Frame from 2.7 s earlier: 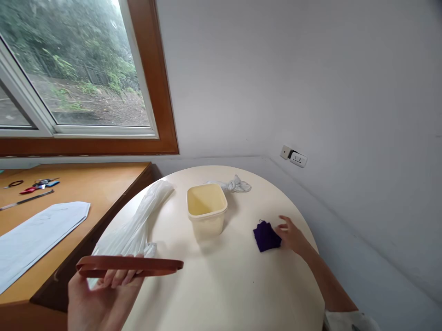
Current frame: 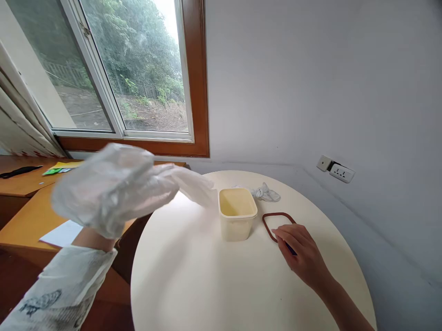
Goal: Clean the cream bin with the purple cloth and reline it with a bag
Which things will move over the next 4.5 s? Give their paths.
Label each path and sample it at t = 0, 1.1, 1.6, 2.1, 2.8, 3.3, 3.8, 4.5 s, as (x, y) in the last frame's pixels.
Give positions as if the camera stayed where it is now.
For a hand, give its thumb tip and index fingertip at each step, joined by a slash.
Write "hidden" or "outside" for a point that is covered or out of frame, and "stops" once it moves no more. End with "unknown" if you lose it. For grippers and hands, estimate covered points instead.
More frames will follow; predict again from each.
translucent white bin liner: hidden (177, 198) (191, 194) (217, 182) (238, 187) (234, 212) (233, 210) (234, 218)
right hand: (282, 240)/(272, 234) (238, 198)/(234, 198) (234, 206)/(233, 204) (242, 178)/(241, 180) (275, 185)/(270, 183) (272, 205)/(264, 204) unknown

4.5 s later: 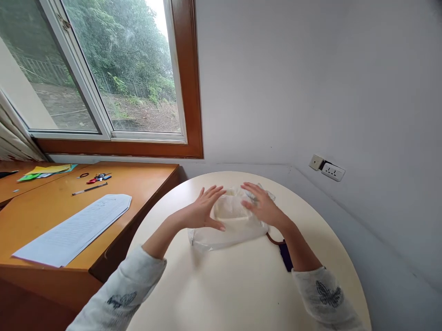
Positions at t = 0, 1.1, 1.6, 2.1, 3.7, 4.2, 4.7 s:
cream plastic bin: (232, 218) (232, 218) (232, 218) (232, 218) (234, 230) stops
translucent white bin liner: (229, 224) (237, 245) (237, 242) (235, 245) (224, 242) stops
left hand: (220, 228)/(226, 195) (235, 242)/(232, 238) (232, 241)/(235, 238) (232, 246)/(235, 243) (217, 205)/(220, 209) (217, 206)/(221, 210) (218, 204)/(219, 207)
right hand: (246, 201)/(243, 187) (236, 225)/(228, 217) (239, 231)/(228, 221) unknown

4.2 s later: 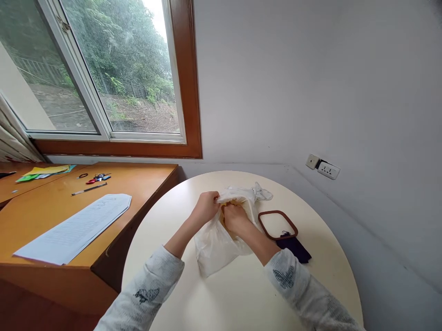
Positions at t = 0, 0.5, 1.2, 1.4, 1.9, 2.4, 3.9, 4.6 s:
cream plastic bin: (232, 225) (233, 224) (230, 214) (228, 214) (224, 215) (222, 214) (223, 214) (224, 222)
translucent white bin liner: (222, 239) (224, 238) (224, 225) (221, 227) (217, 226) (216, 227) (222, 232) (228, 241)
left hand: (216, 203)/(220, 207) (217, 201)/(218, 204) (213, 195)/(207, 194) (211, 197)/(205, 196) (213, 195)/(210, 200) (205, 195)/(208, 190) (229, 222)/(223, 215) (230, 236)/(220, 240)
right hand: (225, 218)/(223, 211) (223, 212)/(227, 215) (227, 254)/(218, 250) (232, 243)/(237, 234) (231, 246)/(228, 254) (221, 231)/(225, 232) (242, 212)/(235, 205) (211, 209)/(202, 198)

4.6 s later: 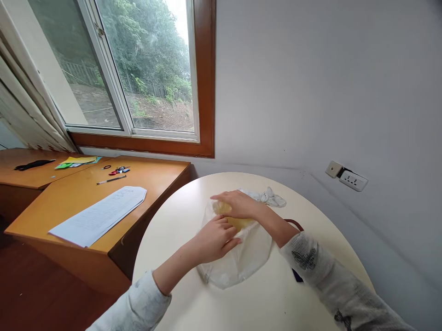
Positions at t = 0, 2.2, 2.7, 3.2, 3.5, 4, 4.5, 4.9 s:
cream plastic bin: (235, 226) (246, 251) (245, 241) (243, 236) (242, 237) (240, 239) (239, 240) (241, 236)
translucent white bin liner: (238, 246) (247, 265) (248, 263) (243, 256) (239, 253) (237, 256) (239, 257) (241, 252)
left hand: (241, 242)/(230, 244) (255, 284)/(242, 273) (249, 268)/(244, 258) (235, 236)/(237, 235) (228, 205)/(231, 199) (233, 207)/(233, 203) (235, 256)/(229, 219) (243, 249)/(230, 228)

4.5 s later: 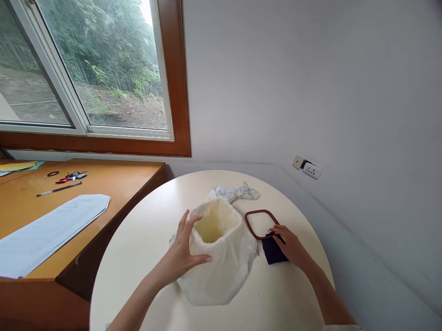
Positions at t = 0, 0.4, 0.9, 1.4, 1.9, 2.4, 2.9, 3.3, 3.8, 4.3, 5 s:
brown square bin rim: (263, 224) (263, 224) (271, 223) (253, 210) (211, 226) (197, 224) (206, 214) (209, 215) (210, 218) stops
left hand: (208, 254)/(202, 218) (216, 246)/(203, 227) (198, 248)/(164, 220) (160, 244)/(161, 236) (172, 261)/(181, 241) (181, 216)/(188, 208) (208, 188)/(214, 189) (210, 193)/(212, 195) (213, 195)/(215, 199) (213, 195)/(216, 200) (205, 200)/(197, 210)
right hand: (275, 234)/(269, 230) (274, 238)/(268, 236) (273, 236)/(270, 234) (261, 240)/(256, 235) (228, 254)/(217, 252) (228, 249)/(219, 238) (231, 209)/(233, 192) (234, 211)/(234, 200) (235, 218)/(234, 206) (235, 217)/(234, 204) (236, 207)/(231, 199)

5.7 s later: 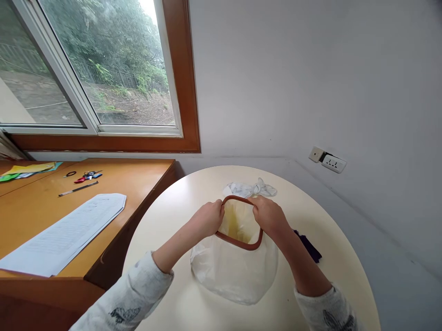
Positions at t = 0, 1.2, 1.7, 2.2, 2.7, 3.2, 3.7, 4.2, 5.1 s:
purple cloth: (309, 247) (316, 249) (335, 253) (334, 273) (319, 269) (317, 268) (326, 276) stops
brown square bin rim: (239, 222) (260, 216) (290, 193) stops
cream plastic bin: (238, 240) (261, 236) (289, 211) stops
translucent white bin liner: (234, 257) (263, 252) (289, 222) stops
left hand: (223, 206)/(221, 217) (260, 243)/(235, 216) (291, 217)/(269, 199) (268, 241)/(249, 215) (241, 234)/(232, 223) (231, 235)/(231, 237) (200, 287)/(208, 243) (211, 306)/(217, 265) (211, 299)/(219, 266)
right hand: (259, 206)/(248, 199) (326, 252)/(319, 246) (346, 255)/(340, 251) (330, 261)/(322, 259) (327, 259)/(327, 252) (320, 271)/(315, 268) (245, 282)/(237, 243) (239, 292)/(232, 257) (241, 285)/(234, 255)

